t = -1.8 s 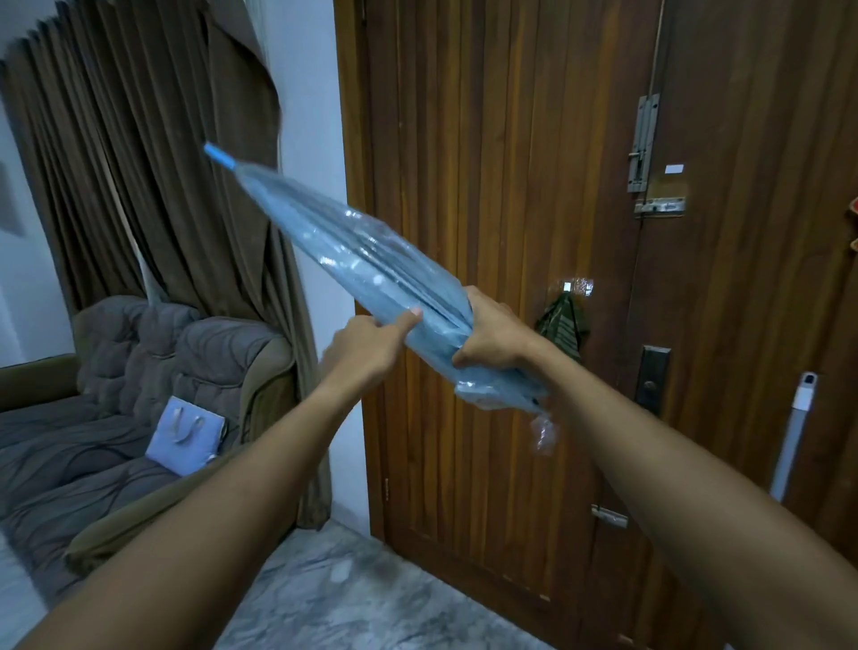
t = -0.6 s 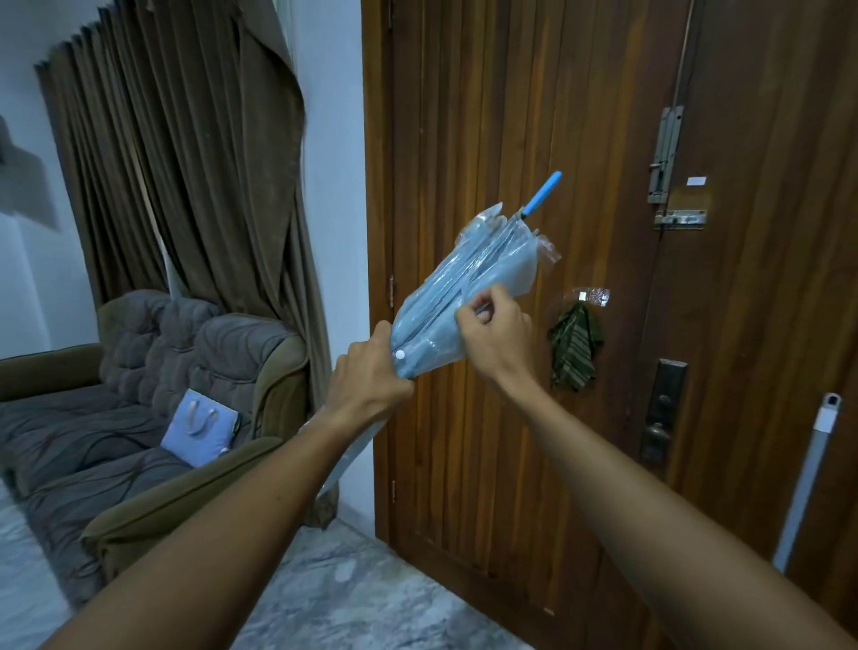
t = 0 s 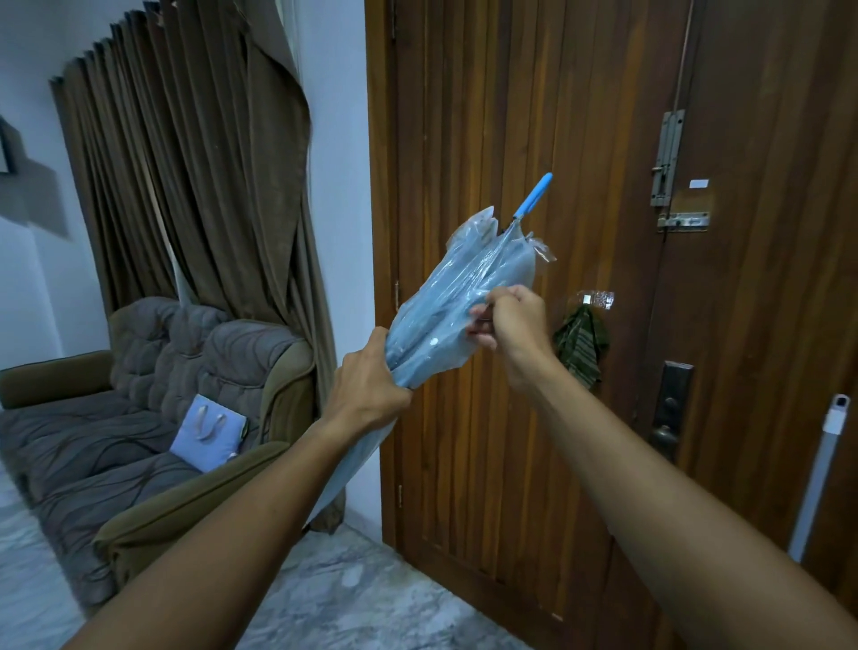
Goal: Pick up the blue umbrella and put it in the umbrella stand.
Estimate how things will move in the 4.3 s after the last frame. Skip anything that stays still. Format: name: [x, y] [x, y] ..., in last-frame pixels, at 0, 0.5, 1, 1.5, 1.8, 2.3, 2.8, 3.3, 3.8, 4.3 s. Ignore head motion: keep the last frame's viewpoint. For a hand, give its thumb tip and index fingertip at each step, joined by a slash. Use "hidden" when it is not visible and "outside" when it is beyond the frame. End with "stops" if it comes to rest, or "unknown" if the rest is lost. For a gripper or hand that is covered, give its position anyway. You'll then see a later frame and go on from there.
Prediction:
blue umbrella: [418, 343] [409, 349] [431, 370] [439, 361] [410, 356] [392, 367] [413, 384] [425, 391] [390, 407] [424, 404]
left hand: [414, 390]/[400, 347] [402, 381]/[390, 349] [431, 417]/[442, 394] [472, 384]/[434, 323] [425, 366]/[418, 357] [416, 356]/[392, 336] [431, 385]/[443, 362] [429, 387]/[453, 377] [410, 388]/[405, 380] [438, 400]/[481, 400]
right hand: [489, 302]/[484, 299] [473, 300]/[484, 322] [467, 283]/[461, 311] [433, 308]/[440, 308] [417, 316]/[424, 334] [460, 315]/[459, 322] [451, 327]/[463, 340] [435, 329]/[452, 299] [436, 334]/[449, 350] [453, 334]/[439, 337]

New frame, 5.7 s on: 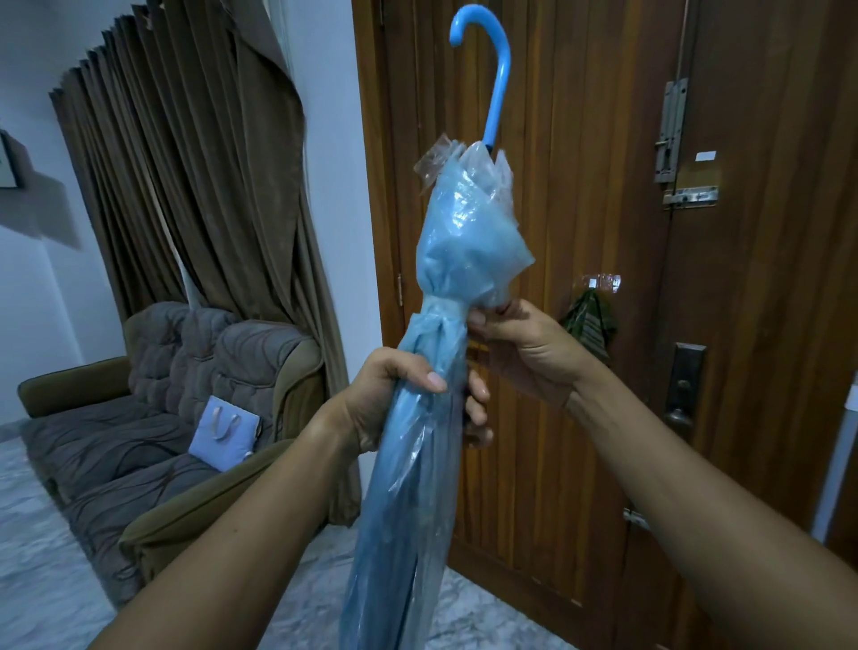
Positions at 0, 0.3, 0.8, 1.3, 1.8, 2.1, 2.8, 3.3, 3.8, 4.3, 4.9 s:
blue umbrella: [429, 382] [448, 385] [418, 396] [424, 399] [427, 397] [443, 396] [475, 371] [457, 352] [454, 341] [491, 348] [713, 361]
left hand: [452, 395]/[490, 396] [478, 399]/[445, 358] [429, 413]/[419, 356] [429, 407]/[426, 320] [417, 316]/[451, 329] [429, 321]/[469, 335] [463, 298]/[512, 319] [432, 293]/[484, 308] [422, 282]/[475, 305] [453, 290]/[504, 314] [702, 324]/[717, 354]
right hand: [466, 319]/[455, 309] [437, 332]/[457, 345] [431, 347]/[429, 345] [439, 333]/[439, 341] [448, 338]/[446, 333] [465, 340]/[468, 339] [490, 322]/[491, 326] [450, 315]/[474, 318] [442, 306]/[455, 308] [468, 309]/[487, 310] [733, 312]/[730, 323]

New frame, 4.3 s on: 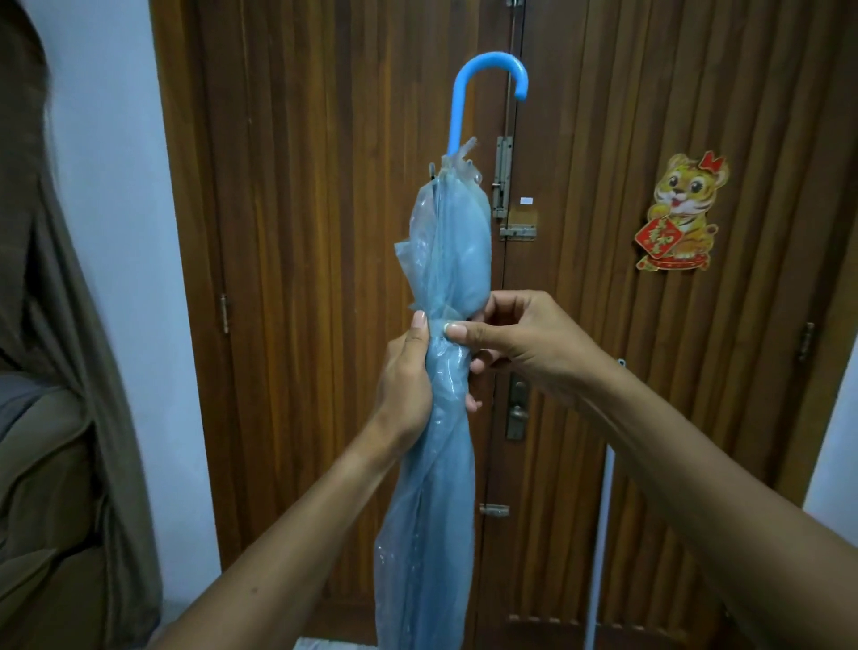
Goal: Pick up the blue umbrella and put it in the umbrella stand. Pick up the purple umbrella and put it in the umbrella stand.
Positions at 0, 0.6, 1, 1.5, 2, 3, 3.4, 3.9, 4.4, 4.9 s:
blue umbrella: [448, 375] [556, 371] [699, 390] [792, 470] [787, 591] outside outside stops
left hand: [420, 312]/[472, 337] [609, 335]/[614, 359] [780, 353]/[777, 341] [840, 408]/[837, 404] [804, 496]/[808, 490] [758, 574]/[752, 570] [738, 565]/[729, 563] [648, 622]/[626, 617] unknown
right hand: [454, 333]/[459, 333] [638, 324]/[622, 333] [804, 356]/[790, 351] [853, 420]/[850, 400] [809, 504]/[815, 500] [775, 583]/[791, 587] [773, 572]/[784, 580] [656, 605]/[648, 595] outside unknown

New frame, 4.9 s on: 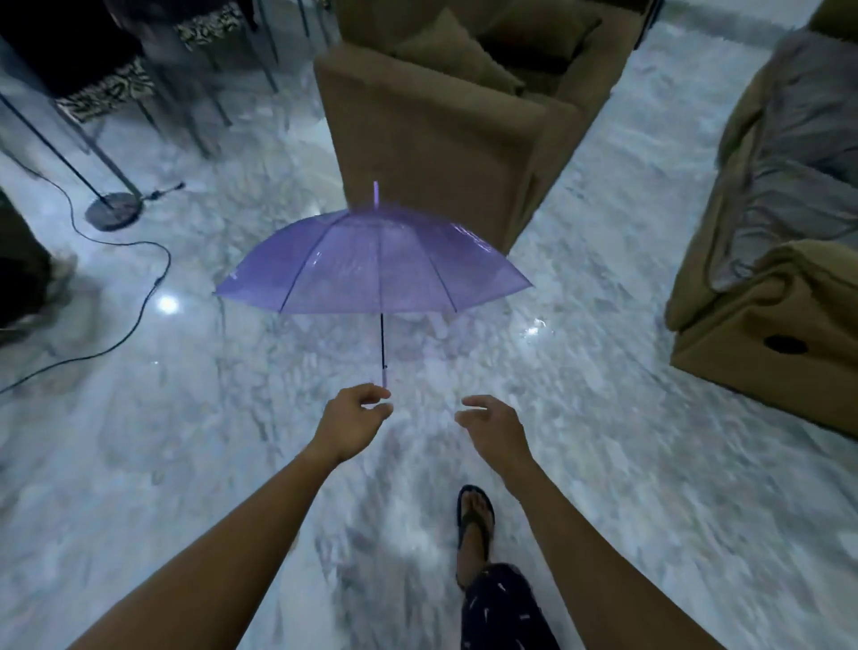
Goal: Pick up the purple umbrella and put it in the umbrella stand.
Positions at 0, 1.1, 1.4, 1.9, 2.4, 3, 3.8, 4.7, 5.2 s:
purple umbrella: [377, 268] [361, 262] [357, 215] outside hidden hidden hidden hidden hidden
left hand: [391, 406]/[391, 400] [372, 308]/[378, 318] [357, 276]/[363, 305] [531, 112]/[495, 167] unknown
right hand: [459, 413]/[460, 404] [373, 294]/[372, 297] [364, 278]/[363, 281] [649, 54]/[615, 84] unknown

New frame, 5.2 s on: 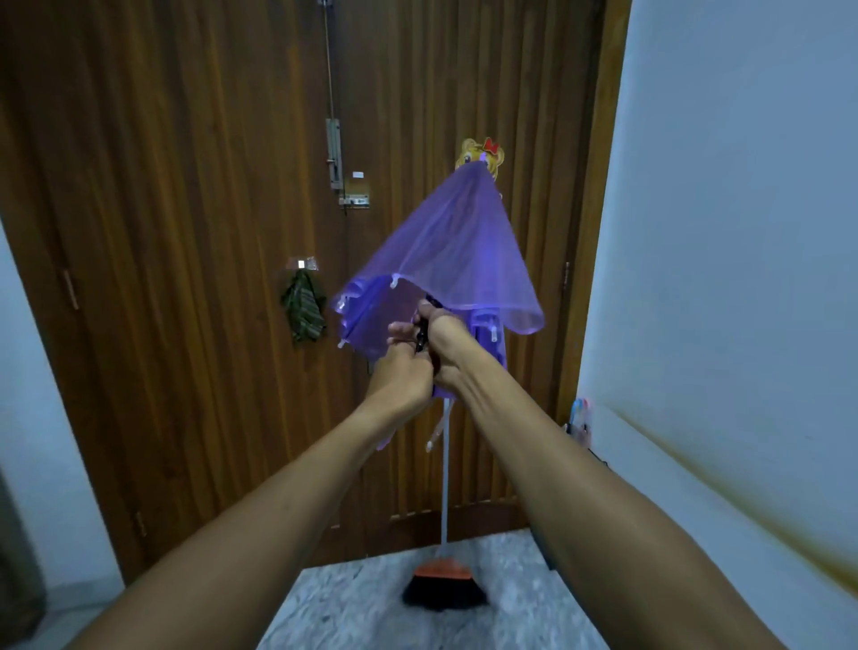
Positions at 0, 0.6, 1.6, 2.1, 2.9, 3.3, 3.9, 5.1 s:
purple umbrella: [449, 268] [441, 278] [481, 231] [436, 273] [345, 308] [368, 395] [339, 392] [332, 414]
left hand: [423, 347]/[429, 352] [411, 343]/[422, 357] [451, 328]/[441, 368] [407, 279]/[387, 283] [380, 292]/[396, 321] [406, 431]/[379, 336] [370, 392]/[364, 389] [369, 387]/[395, 388]
right hand: [423, 310]/[418, 325] [405, 306]/[391, 327] [449, 261]/[461, 255] [450, 315]/[451, 310] [400, 353]/[392, 306] [434, 376]/[413, 376] [407, 301]/[407, 297] [379, 332]/[373, 328]

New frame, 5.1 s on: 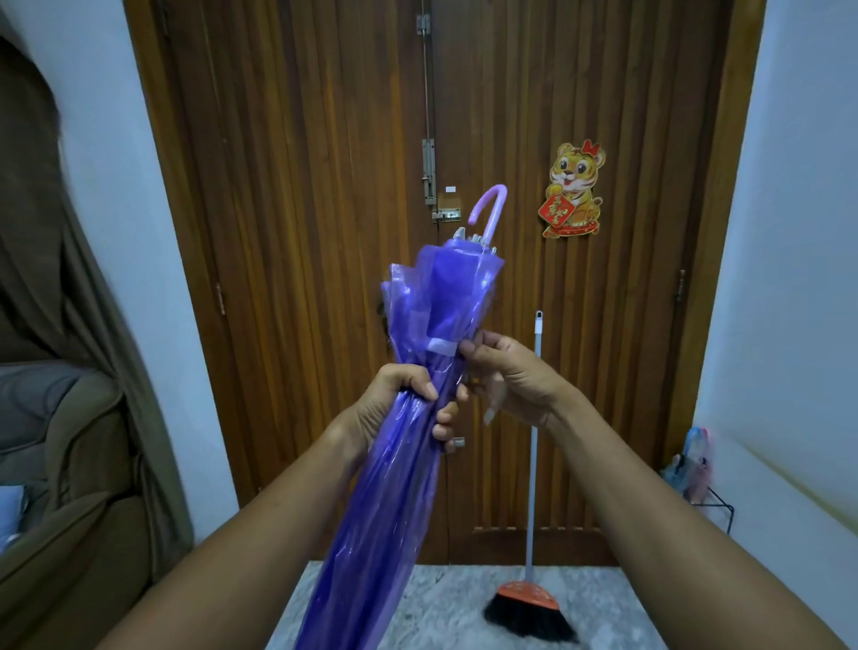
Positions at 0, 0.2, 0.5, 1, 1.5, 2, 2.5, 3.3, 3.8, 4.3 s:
purple umbrella: [409, 422] [419, 423] [443, 423] [397, 410] [420, 398] [433, 401] [395, 398] [433, 391] [398, 385] [436, 386]
left hand: [443, 400]/[469, 402] [446, 394]/[484, 418] [452, 388]/[432, 382] [415, 411]/[414, 402] [428, 411]/[453, 392] [479, 407]/[461, 378] [417, 402]/[412, 392] [476, 420]/[453, 392] [420, 410]/[414, 409] [461, 398]/[441, 364]
right hand: [456, 346]/[451, 342] [452, 344]/[450, 341] [452, 352]/[477, 359] [421, 363]/[430, 373] [445, 349]/[442, 350] [432, 356]/[456, 370] [450, 354]/[449, 369] [435, 356]/[436, 358] [440, 352]/[436, 363] [446, 360]/[460, 370]

